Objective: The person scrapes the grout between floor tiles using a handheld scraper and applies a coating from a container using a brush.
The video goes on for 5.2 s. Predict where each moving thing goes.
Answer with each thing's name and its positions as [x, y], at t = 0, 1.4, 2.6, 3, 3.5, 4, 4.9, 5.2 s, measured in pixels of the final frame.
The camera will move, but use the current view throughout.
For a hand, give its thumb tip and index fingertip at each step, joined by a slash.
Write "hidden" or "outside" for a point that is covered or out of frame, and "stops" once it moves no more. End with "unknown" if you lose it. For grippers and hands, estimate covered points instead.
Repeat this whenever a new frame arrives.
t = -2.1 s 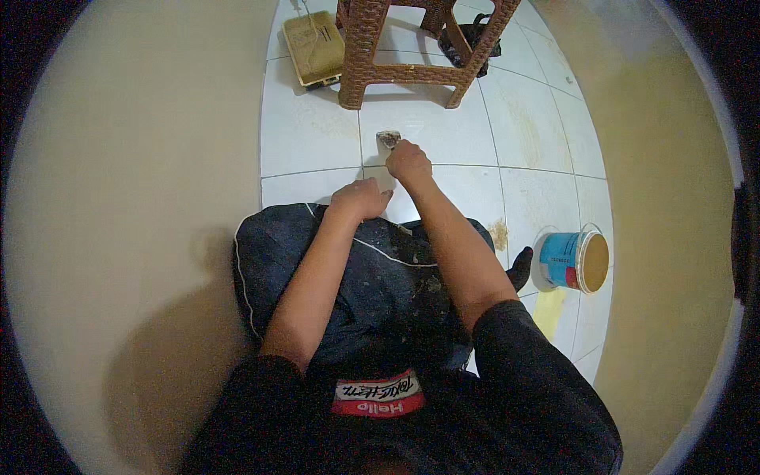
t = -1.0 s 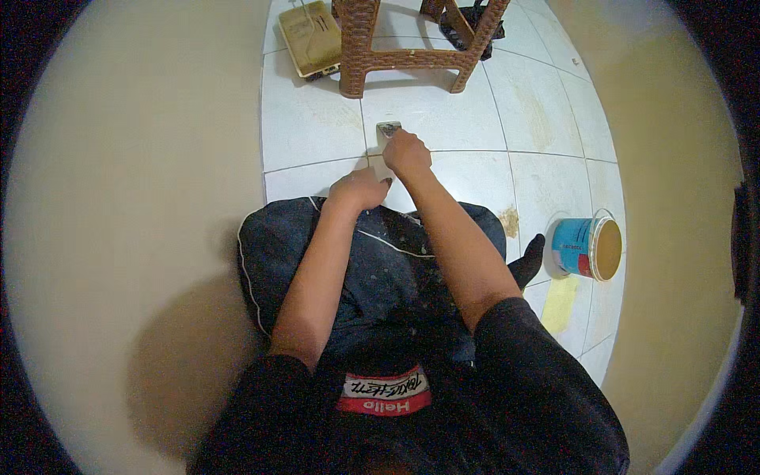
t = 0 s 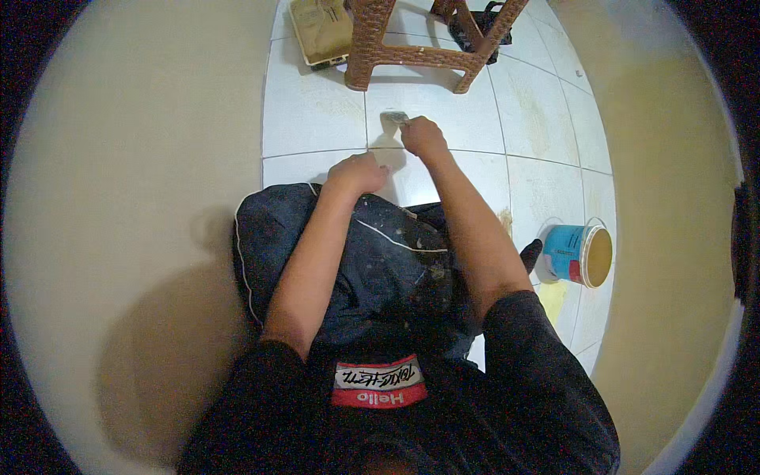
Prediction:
metal scraper: [401, 122] [437, 140] [438, 128] [450, 127] [451, 118] [449, 114] [413, 142] [385, 146]
left hand: [384, 169]/[368, 164] [393, 175]/[371, 170] [390, 175]/[370, 171] [389, 176]/[369, 173] [399, 175]/[379, 174] [400, 176]/[381, 176] [412, 166]/[402, 174] [396, 147]/[398, 159]
right hand: [404, 128]/[410, 130] [439, 153]/[443, 150] [444, 137]/[449, 137] [459, 136]/[457, 133] [465, 129]/[464, 127] [466, 122]/[464, 119] [421, 150]/[419, 143] [397, 171]/[404, 148]

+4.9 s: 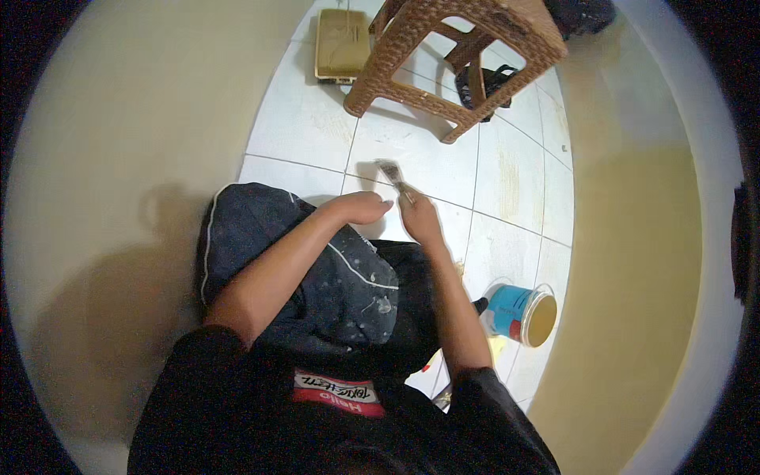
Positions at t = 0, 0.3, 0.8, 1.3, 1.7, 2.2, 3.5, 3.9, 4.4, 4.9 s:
metal scraper: [398, 183] [371, 181] [365, 179] [324, 165] [329, 163] [331, 161] [336, 162] [346, 158] [338, 162] [324, 165]
yellow paintbrush with red-tipped handle: [431, 360] [431, 360] [448, 313] [443, 316] [528, 293] [378, 144] [419, 128] [449, 183] [428, 149] [457, 214]
left hand: [391, 206]/[380, 209] [381, 185]/[380, 195] [374, 169]/[368, 185] [336, 167]/[314, 166] [341, 162]/[322, 169] [331, 154]/[318, 161] [346, 154]/[328, 161] [352, 154]/[327, 162] [339, 160]/[320, 172] [341, 161]/[318, 172]
right hand: [403, 193]/[403, 184] [377, 209]/[389, 189] [454, 323]/[466, 322] [443, 330]/[449, 331] [524, 302]/[519, 308] [377, 141]/[402, 138] [430, 142]/[430, 131] [456, 191]/[451, 181] [429, 151]/[444, 167] [465, 214]/[479, 222]

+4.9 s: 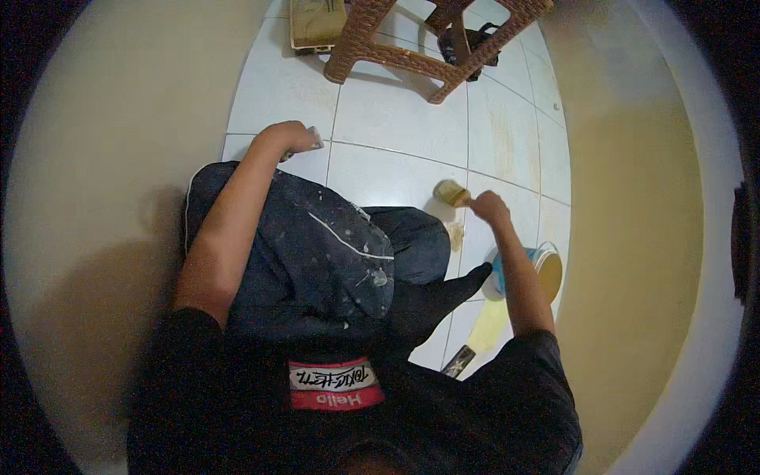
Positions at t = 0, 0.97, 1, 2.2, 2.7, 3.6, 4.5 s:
metal scraper: [306, 142] [297, 139] [297, 141] [301, 118] [305, 129] stops
yellow paintbrush with red-tipped handle: [460, 198] [463, 213] [466, 210] [429, 304] [438, 321] stops
left hand: [326, 136]/[300, 151] [294, 144]/[279, 141] [291, 144]/[276, 141] [299, 128]/[288, 128] [313, 136]/[312, 126] [309, 147]/[312, 125] [312, 147]/[309, 131]
right hand: [469, 198]/[484, 206] [464, 215]/[473, 231] [464, 209]/[473, 224] [419, 313]/[435, 308] [469, 271]/[493, 263] [459, 264]/[461, 253] [455, 265]/[456, 256]

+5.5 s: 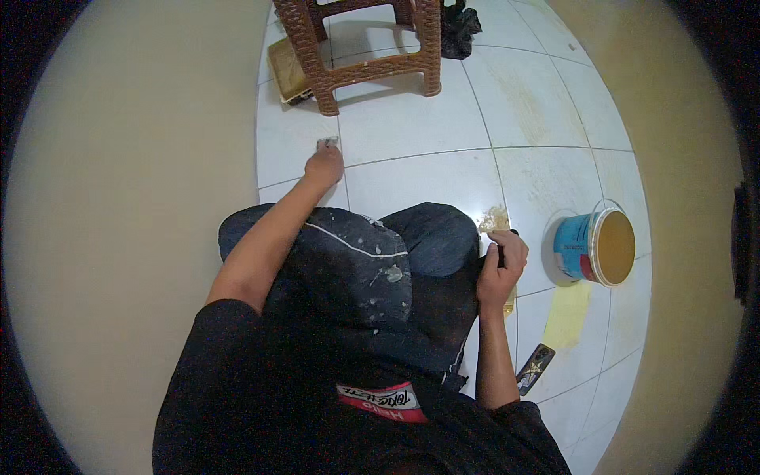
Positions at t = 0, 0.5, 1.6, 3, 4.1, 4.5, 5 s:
metal scraper: [328, 148] [335, 162] [335, 153] [334, 152] [341, 148] [346, 153] [348, 151]
left hand: [337, 158]/[333, 154] [342, 168]/[340, 161] [345, 162]/[342, 161] [347, 162]/[347, 160] [363, 157]/[361, 155] [363, 159]/[358, 152] [359, 162]/[357, 159]

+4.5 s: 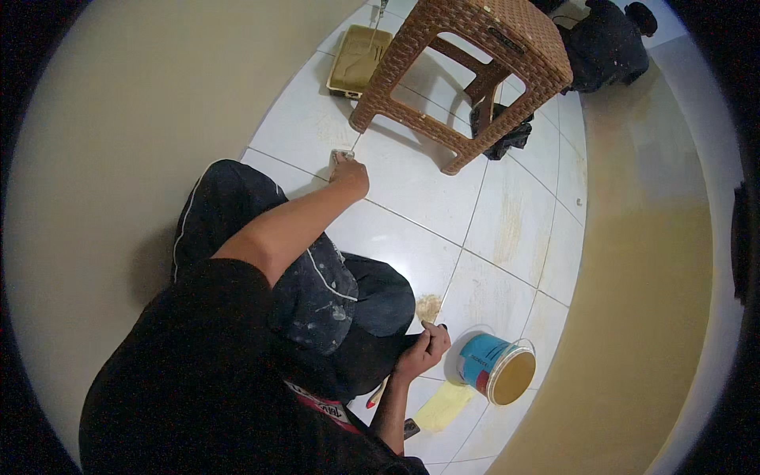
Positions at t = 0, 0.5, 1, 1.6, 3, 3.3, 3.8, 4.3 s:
metal scraper: [342, 163] [348, 167] [357, 212] [334, 176] [330, 159] [327, 157] [327, 157] [326, 150]
left hand: [354, 178]/[352, 168] [352, 183]/[350, 178] [358, 212]/[365, 216] [343, 175]/[342, 172] [267, 76]/[280, 74] [267, 76]/[281, 74] [270, 78]/[283, 74] [280, 83]/[293, 82]
right hand: [428, 330]/[425, 324] [427, 330]/[424, 324] [324, 243]/[358, 230] [331, 201]/[342, 187] [323, 174]/[334, 174] [319, 172]/[326, 175] [318, 171]/[326, 167] [318, 163]/[327, 166]

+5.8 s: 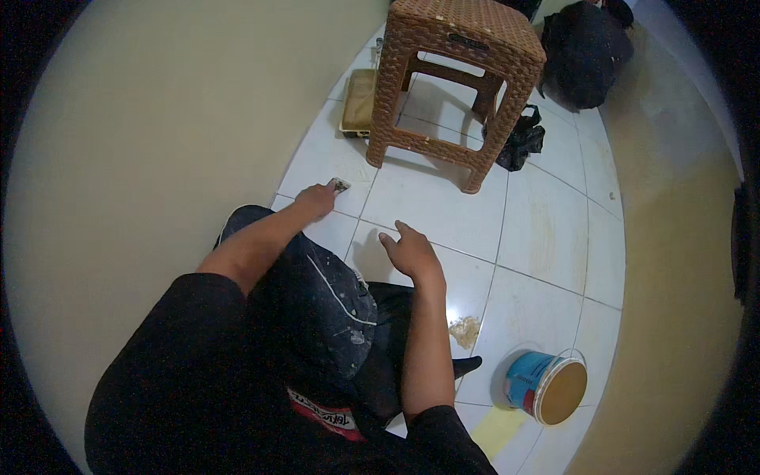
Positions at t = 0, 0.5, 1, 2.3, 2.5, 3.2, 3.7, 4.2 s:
metal scraper: [335, 189] [329, 188] [330, 186] [324, 182] [321, 179] [317, 173] stops
left hand: [333, 195]/[326, 189] [331, 193]/[324, 189] [325, 195]/[324, 185] [320, 187]/[325, 174] [318, 188]/[325, 174] [314, 179]/[319, 169] stops

